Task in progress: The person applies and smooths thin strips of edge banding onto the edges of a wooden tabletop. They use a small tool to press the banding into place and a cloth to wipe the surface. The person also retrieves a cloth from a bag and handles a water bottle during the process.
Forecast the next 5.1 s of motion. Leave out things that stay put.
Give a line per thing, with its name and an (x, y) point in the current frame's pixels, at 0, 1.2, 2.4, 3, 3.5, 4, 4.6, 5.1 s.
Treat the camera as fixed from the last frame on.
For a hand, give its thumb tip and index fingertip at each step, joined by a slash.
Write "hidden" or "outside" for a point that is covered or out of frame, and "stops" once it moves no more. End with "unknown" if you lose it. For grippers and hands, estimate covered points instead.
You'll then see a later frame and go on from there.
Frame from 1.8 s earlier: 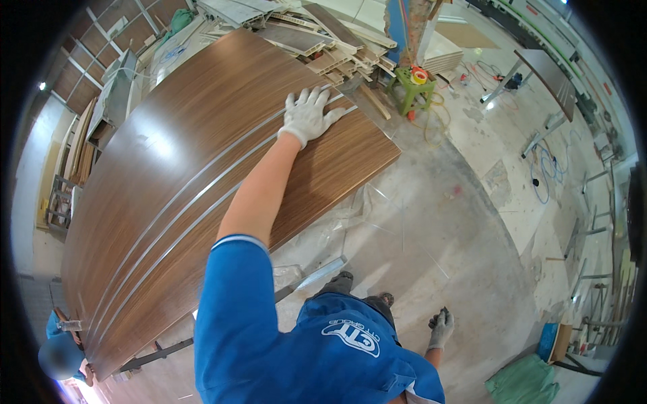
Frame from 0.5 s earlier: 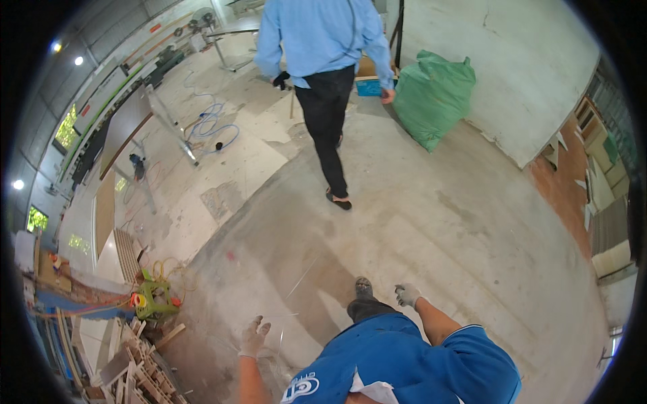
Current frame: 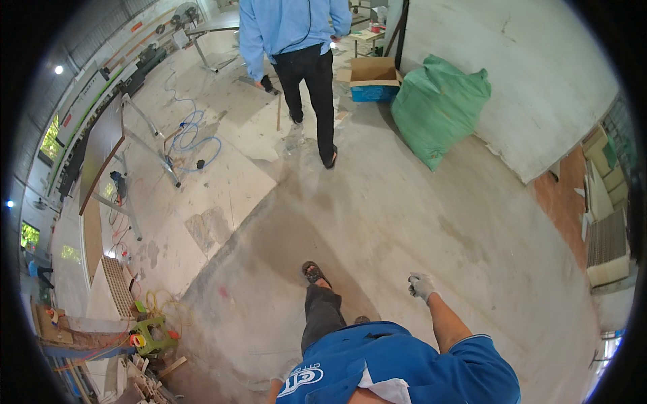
small black rag: (200, 164) (200, 164) (200, 164) (200, 164) (200, 164) (203, 169) (189, 150) (200, 136)
left hand: (289, 356)/(292, 357) (267, 223)/(268, 220) (198, 219)/(203, 226) (119, 148)/(117, 149) (123, 143)/(121, 140) (126, 141)/(122, 139) (127, 141)/(120, 137) (127, 149)/(121, 142)
right hand: (411, 278)/(408, 276) (355, 125)/(357, 126) (190, 142)/(194, 142) (191, 148)/(195, 148) (202, 161)/(207, 160) (207, 168)/(211, 168) (193, 150)/(196, 150) (200, 139)/(205, 141)

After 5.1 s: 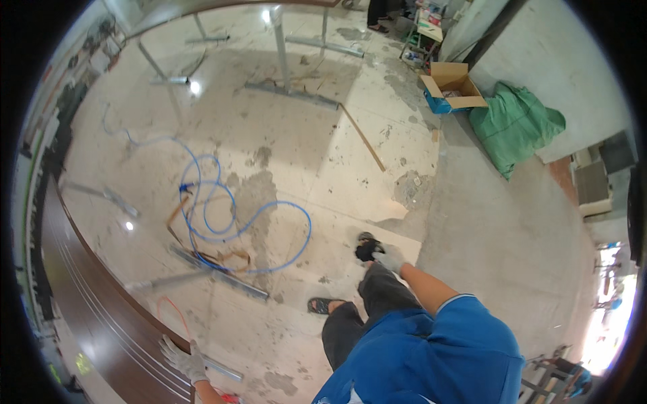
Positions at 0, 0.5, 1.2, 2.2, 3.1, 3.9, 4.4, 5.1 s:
small black rag: (368, 249) (464, 222) (485, 175) (531, 80) (533, 111) (536, 102) (539, 119) hidden
larger black cloth: hidden hidden hidden (522, 90) (522, 90) (522, 90) (518, 94) (528, 74)
left hand: (190, 340)/(161, 334) (337, 276)/(327, 279) (365, 132)/(359, 137) (389, 90)/(384, 95) (520, 106)/(520, 106) (517, 108)/(514, 110) (519, 102)/(519, 101) (523, 65)/(522, 68)
right hand: (375, 255)/(378, 252) (464, 230)/(464, 230) (485, 180)/(485, 182) (538, 88)/(537, 89) (533, 118)/(534, 120) (537, 109)/(537, 111) (540, 122)/(541, 124) (541, 99)/(543, 99)

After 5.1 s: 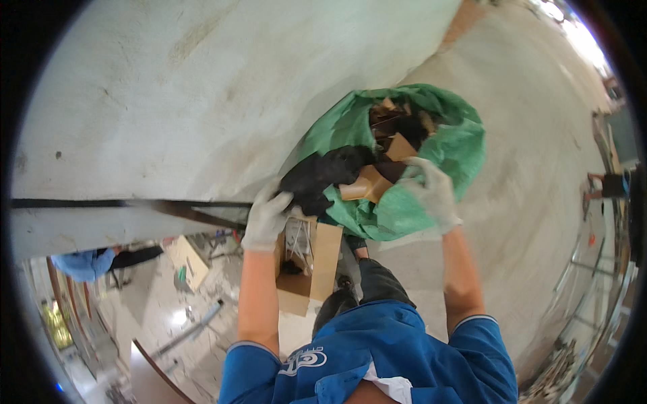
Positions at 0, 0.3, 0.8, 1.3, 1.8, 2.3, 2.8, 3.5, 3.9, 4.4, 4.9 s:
larger black cloth: (318, 177) (266, 262) (343, 287) (419, 322) (452, 297) (335, 345) (278, 356) (219, 375) (201, 364) (176, 325) (165, 302)
left hand: (287, 196)/(290, 176) (231, 266)/(235, 243) (305, 287)/(309, 278) (427, 327)/(431, 314) (398, 330)/(379, 308) (343, 342)/(341, 324) (275, 356)/(268, 341) (223, 373)/(220, 359) (218, 360)/(214, 353) (181, 325)/(181, 318) (167, 299)/(174, 294)
right hand: (407, 182)/(408, 163) (310, 249)/(302, 230) (368, 292)/(370, 273) (439, 318)/(437, 305) (457, 293)/(454, 282) (343, 349)/(335, 340) (295, 374)/(281, 361) (214, 379)/(211, 366) (201, 373)/(188, 354) (178, 312)/(173, 289) (178, 300)/(178, 293)

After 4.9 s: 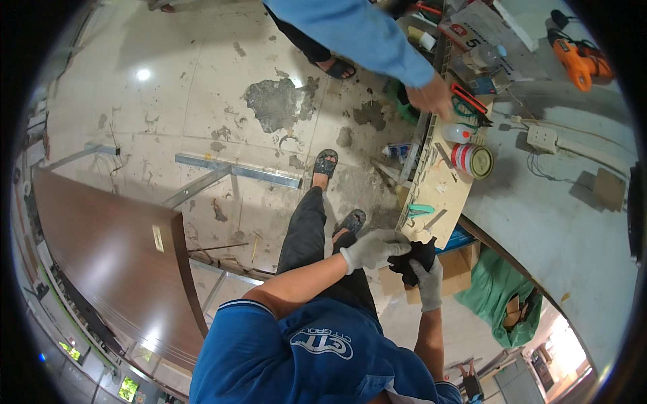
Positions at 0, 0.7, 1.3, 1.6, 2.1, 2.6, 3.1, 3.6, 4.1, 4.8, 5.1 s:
larger black cloth: (413, 261) (421, 235) (444, 271) (425, 360) (394, 401) (417, 391) outside (425, 402) outside (450, 403) outside
left hand: (406, 248)/(409, 242) (400, 231)/(403, 217) (392, 244)/(393, 239) (395, 342)/(400, 333) outside/(405, 388) (418, 390)/(420, 388) outside/(424, 395) (427, 402)/(425, 399) outside/(435, 399) (450, 403)/(449, 402) (459, 402)/(456, 400)
right hand: (411, 261)/(415, 248) (424, 230)/(422, 218) (461, 274)/(455, 256) (430, 372)/(436, 359) outside/(394, 396) outside outside/(418, 401) (426, 403)/(427, 403) outside outside/(450, 403) outside

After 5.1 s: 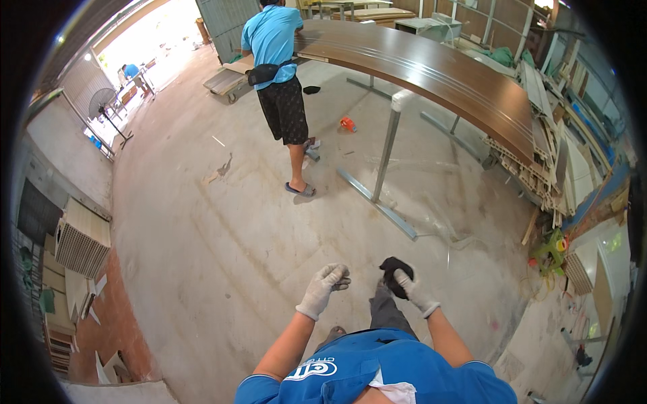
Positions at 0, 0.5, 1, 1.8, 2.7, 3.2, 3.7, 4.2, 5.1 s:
larger black cloth: (397, 276) (461, 120) (390, 77) (390, 69) (445, 92) (483, 120) (476, 250) (437, 364) (517, 375)
clear plastic water bottle: hidden hidden hidden hidden (359, 32) (398, 34) (492, 144) (540, 218) (579, 263)
left hand: (339, 267)/(345, 269) (317, 161)/(321, 165) (306, 105)/(309, 109) (344, 32)/(345, 35) (368, 37)/(365, 31) (408, 33)/(401, 24) (499, 155)/(499, 140) (539, 232)/(542, 216) (579, 274)/(579, 260)
right hand: (395, 271)/(389, 265) (461, 115)/(469, 112) (388, 78)/(394, 79) (388, 72)/(391, 68) (442, 93)/(448, 95) (481, 121)/(488, 124) (443, 335)/(435, 336) (450, 358)/(443, 360) (502, 377)/(496, 378)

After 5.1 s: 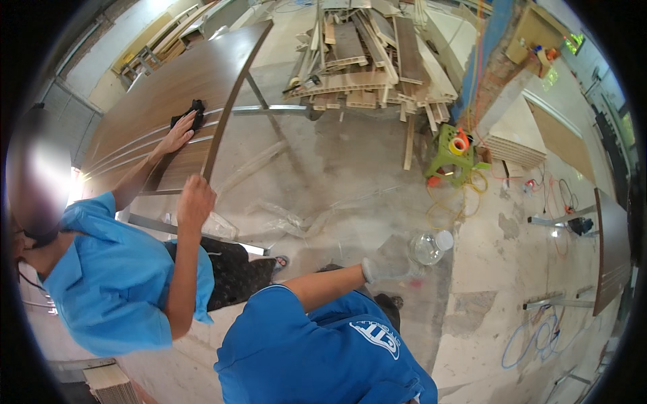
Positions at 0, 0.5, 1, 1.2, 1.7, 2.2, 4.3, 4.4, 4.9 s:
larger black cloth: (431, 368) (497, 341) (489, 353) (485, 353) (594, 302) (606, 241) (617, 238) hidden hidden
clear plastic water bottle: (428, 248) (500, 253) (555, 222) (568, 230) (584, 242) (598, 224) (607, 227) stops
left hand: (429, 273)/(429, 239) (505, 275)/(506, 250) (558, 240)/(559, 225) (568, 246)/(571, 232) (584, 255)/(584, 245) (597, 237)/(598, 227) (607, 237)/(609, 228) (607, 238)/(608, 228) (604, 238)/(603, 223)
right hand: (414, 368)/(411, 368) (495, 334)/(491, 333) (486, 351)/(480, 353) (482, 353)/(477, 353) (587, 306)/(584, 308) (595, 247)/(595, 246) (601, 266)/(602, 263) stops

